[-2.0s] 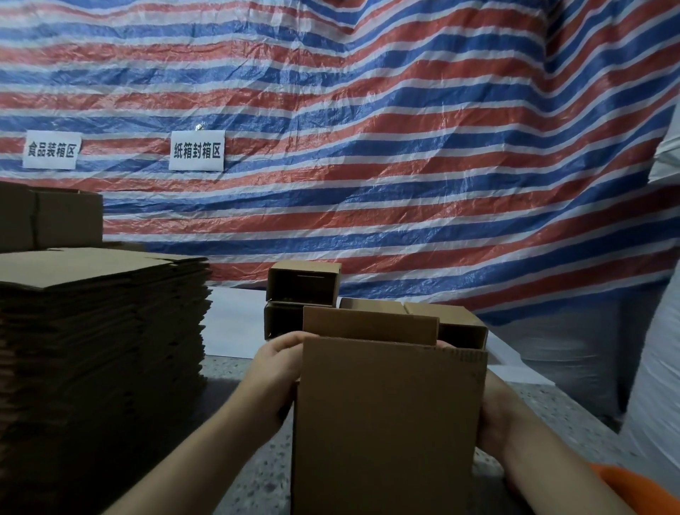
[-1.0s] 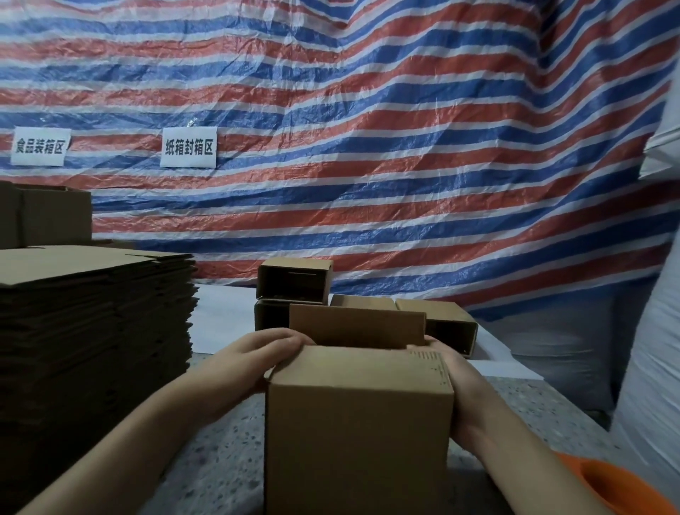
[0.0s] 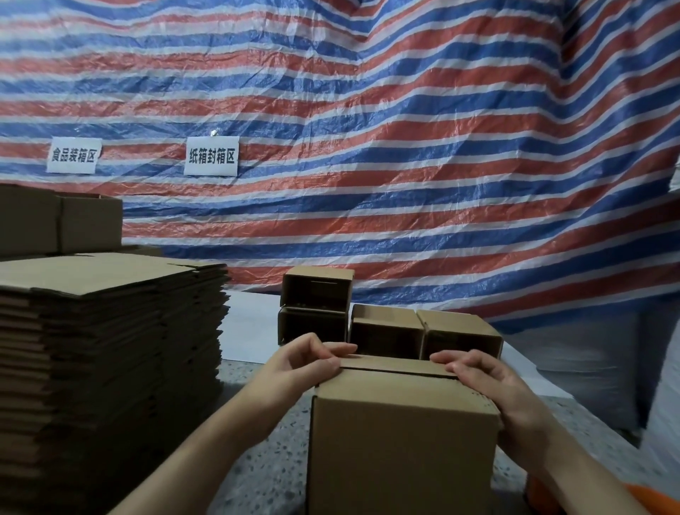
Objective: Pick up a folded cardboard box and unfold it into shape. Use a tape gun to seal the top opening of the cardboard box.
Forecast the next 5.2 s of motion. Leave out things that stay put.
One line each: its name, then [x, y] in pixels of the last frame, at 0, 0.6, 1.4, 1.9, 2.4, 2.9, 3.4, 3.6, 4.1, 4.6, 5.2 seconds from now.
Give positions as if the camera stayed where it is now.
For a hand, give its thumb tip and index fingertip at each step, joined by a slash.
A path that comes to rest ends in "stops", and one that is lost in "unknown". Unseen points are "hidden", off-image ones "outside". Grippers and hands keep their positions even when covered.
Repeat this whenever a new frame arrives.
brown cardboard box: [404, 437] [405, 441] [402, 456] stops
orange and blue tape gun: [637, 501] [637, 501] outside [585, 453] [474, 282] [465, 317] [457, 319] [454, 321] [487, 331] [475, 334] [457, 334]
left hand: [344, 362]/[336, 368] [479, 430]/[442, 363] [465, 414]/[445, 376] [464, 414]/[445, 370] [468, 418]/[442, 373] [392, 318]/[408, 348] [373, 298]/[385, 314] [363, 312]/[374, 312] [334, 319]/[344, 317] [325, 308]/[319, 338] [310, 346]/[306, 377]
right hand: [453, 368]/[442, 375] [452, 373]/[442, 381] outside [551, 433]/[586, 460] [465, 218]/[451, 268] [437, 263]/[434, 292] [421, 268]/[427, 300] [415, 269]/[425, 302] [433, 285]/[449, 309] [411, 303]/[435, 310] [389, 314]/[419, 320]

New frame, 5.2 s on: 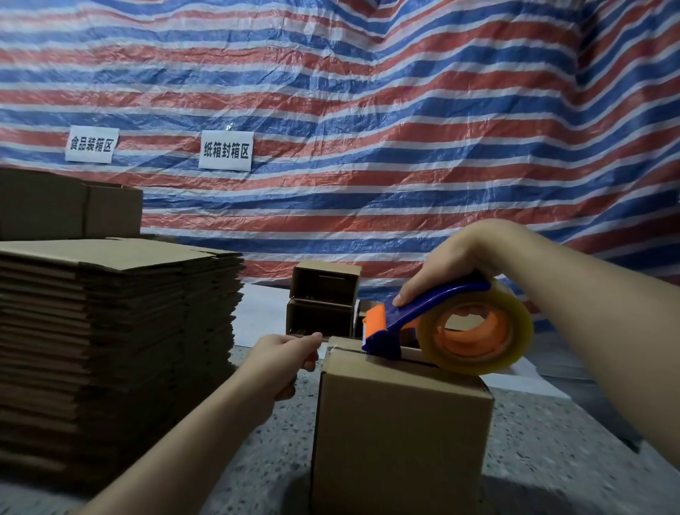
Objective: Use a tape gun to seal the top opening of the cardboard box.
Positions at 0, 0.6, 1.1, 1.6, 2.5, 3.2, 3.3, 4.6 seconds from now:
orange and blue tape gun: [457, 322] [455, 325] [453, 328] [456, 328] [476, 326] [550, 352] [552, 353] [612, 426]
left hand: [319, 330]/[315, 358] [330, 344]/[325, 385] [329, 333]/[338, 364] [331, 333]/[331, 325] [383, 360]/[370, 325] [466, 398]/[421, 343] [464, 402]/[419, 346] [506, 423]/[471, 355]
right hand: [394, 303]/[423, 311] [392, 304]/[420, 314] [395, 305]/[419, 313] [395, 304]/[420, 313] [411, 299]/[448, 311] [470, 324]/[506, 337] [472, 322]/[507, 337] [531, 412]/[575, 395]

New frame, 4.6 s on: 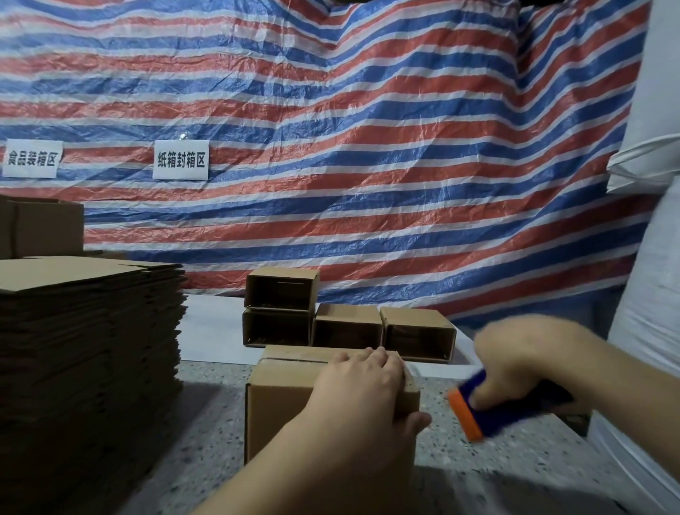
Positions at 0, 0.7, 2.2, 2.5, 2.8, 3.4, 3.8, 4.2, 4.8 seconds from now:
brown cardboard box: [331, 430] [333, 432] [339, 431] [351, 361] [361, 313] [360, 274] [351, 290] [352, 291] [347, 292]
orange and blue tape gun: [510, 404] [450, 442] stops
left hand: [430, 412]/[403, 349] [431, 410]/[406, 347] [264, 426]/[262, 431] [287, 376]/[278, 365] [320, 312]/[315, 300] [320, 274]/[331, 268] [316, 283]/[322, 269] [328, 287]/[324, 263] [322, 289]/[310, 305]
right hand: [459, 398]/[498, 378] [471, 337]/[465, 373] [371, 485]/[385, 447] [393, 385]/[400, 382] [407, 319]/[399, 325] [392, 259]/[396, 274] [380, 275]/[388, 288] [389, 272]/[400, 284] [377, 279]/[375, 291]

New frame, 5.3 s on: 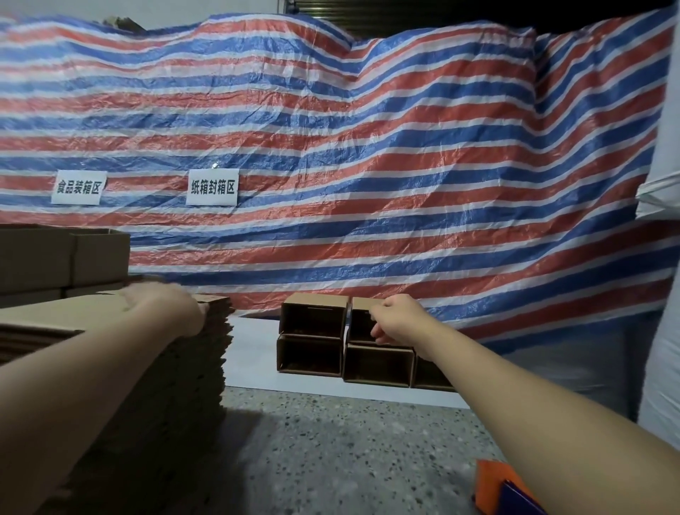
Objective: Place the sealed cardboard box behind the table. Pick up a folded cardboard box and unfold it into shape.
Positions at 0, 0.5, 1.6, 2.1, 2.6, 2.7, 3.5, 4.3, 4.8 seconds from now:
brown cardboard box: [96, 311] [106, 309] [390, 380] [383, 428] [380, 440] [380, 441] [379, 442] [386, 450] [389, 449]
left hand: [199, 302]/[168, 295] [180, 317]/[178, 304] [324, 301]/[310, 298] [314, 335]/[317, 352] [320, 340]/[315, 355] [324, 342]/[313, 357] [321, 342]/[304, 359] [313, 347]/[342, 372] [345, 371]/[353, 369]
right hand: [375, 304]/[370, 320] [350, 310]/[349, 327] [491, 294]/[477, 335] [462, 342]/[446, 367] [450, 356]/[435, 373] [452, 356]/[432, 364] [458, 354]/[422, 361] [438, 372]/[424, 402] [448, 368]/[423, 395]

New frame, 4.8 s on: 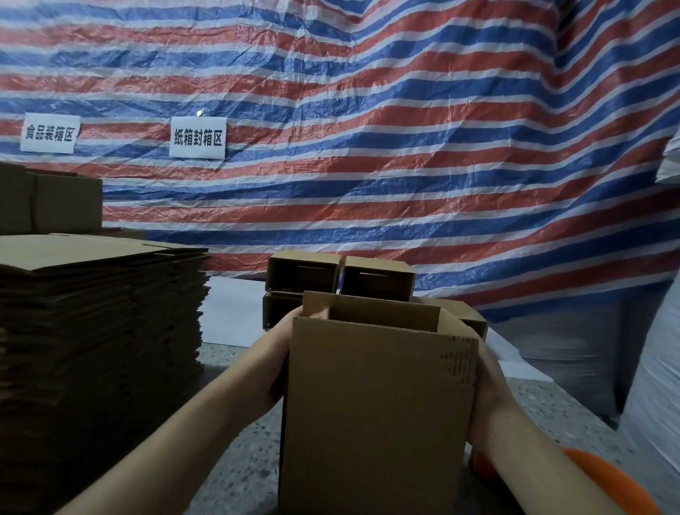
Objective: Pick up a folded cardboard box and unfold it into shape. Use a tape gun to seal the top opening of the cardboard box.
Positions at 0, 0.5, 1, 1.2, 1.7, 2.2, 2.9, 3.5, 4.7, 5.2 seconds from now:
orange and blue tape gun: [595, 480] [595, 480] [595, 480] [595, 480] [595, 480] [595, 480] [595, 480] [595, 480] [447, 270] [414, 289]
brown cardboard box: [380, 409] [378, 407] [380, 407] [380, 408] [376, 416] [376, 417] [377, 416] [375, 429] [373, 419] [372, 418]
left hand: [332, 320]/[341, 318] [336, 332]/[343, 307] [326, 334]/[338, 340] [294, 293]/[333, 336] [330, 339]/[325, 337] [332, 335]/[324, 284] [375, 335]/[378, 313] [426, 383]/[407, 356] [414, 368]/[402, 348] [306, 265]/[347, 291]
right hand: [452, 321]/[425, 349] [444, 327]/[423, 356] [422, 339]/[414, 350] [425, 335]/[416, 348] [433, 324]/[409, 333] [426, 341]/[415, 305] [424, 347]/[410, 347] [473, 346]/[493, 371] [445, 214]/[438, 266] [393, 246]/[403, 279]

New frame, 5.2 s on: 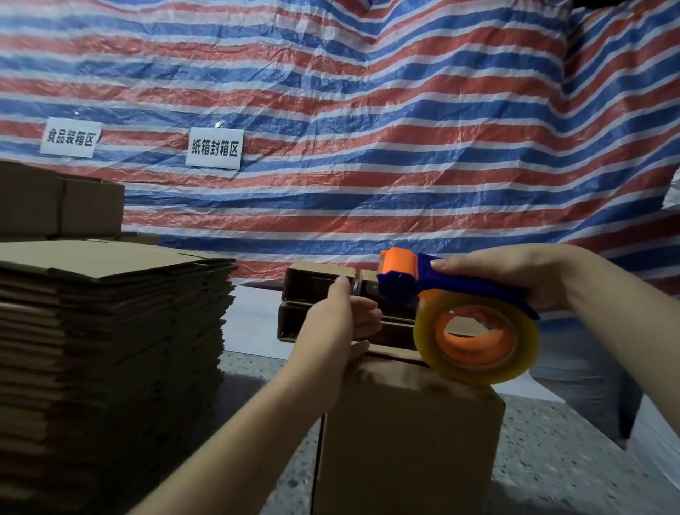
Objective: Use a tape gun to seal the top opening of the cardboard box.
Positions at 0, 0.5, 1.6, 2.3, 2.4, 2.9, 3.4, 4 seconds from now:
orange and blue tape gun: [463, 313] [458, 317] [478, 327] [457, 328] stops
left hand: [344, 282]/[383, 309] [361, 286]/[375, 301] [327, 316]/[333, 317] [316, 323]/[305, 347] [315, 329]/[302, 352] [316, 338]/[303, 364] [326, 349]/[313, 379] [336, 352]/[331, 392]
right hand: [432, 269]/[433, 298] [421, 272]/[428, 300] [426, 290]/[445, 308] [397, 309]/[428, 321] [393, 311]/[426, 322] [398, 310]/[422, 324] [395, 310]/[422, 320] [397, 313]/[424, 326]

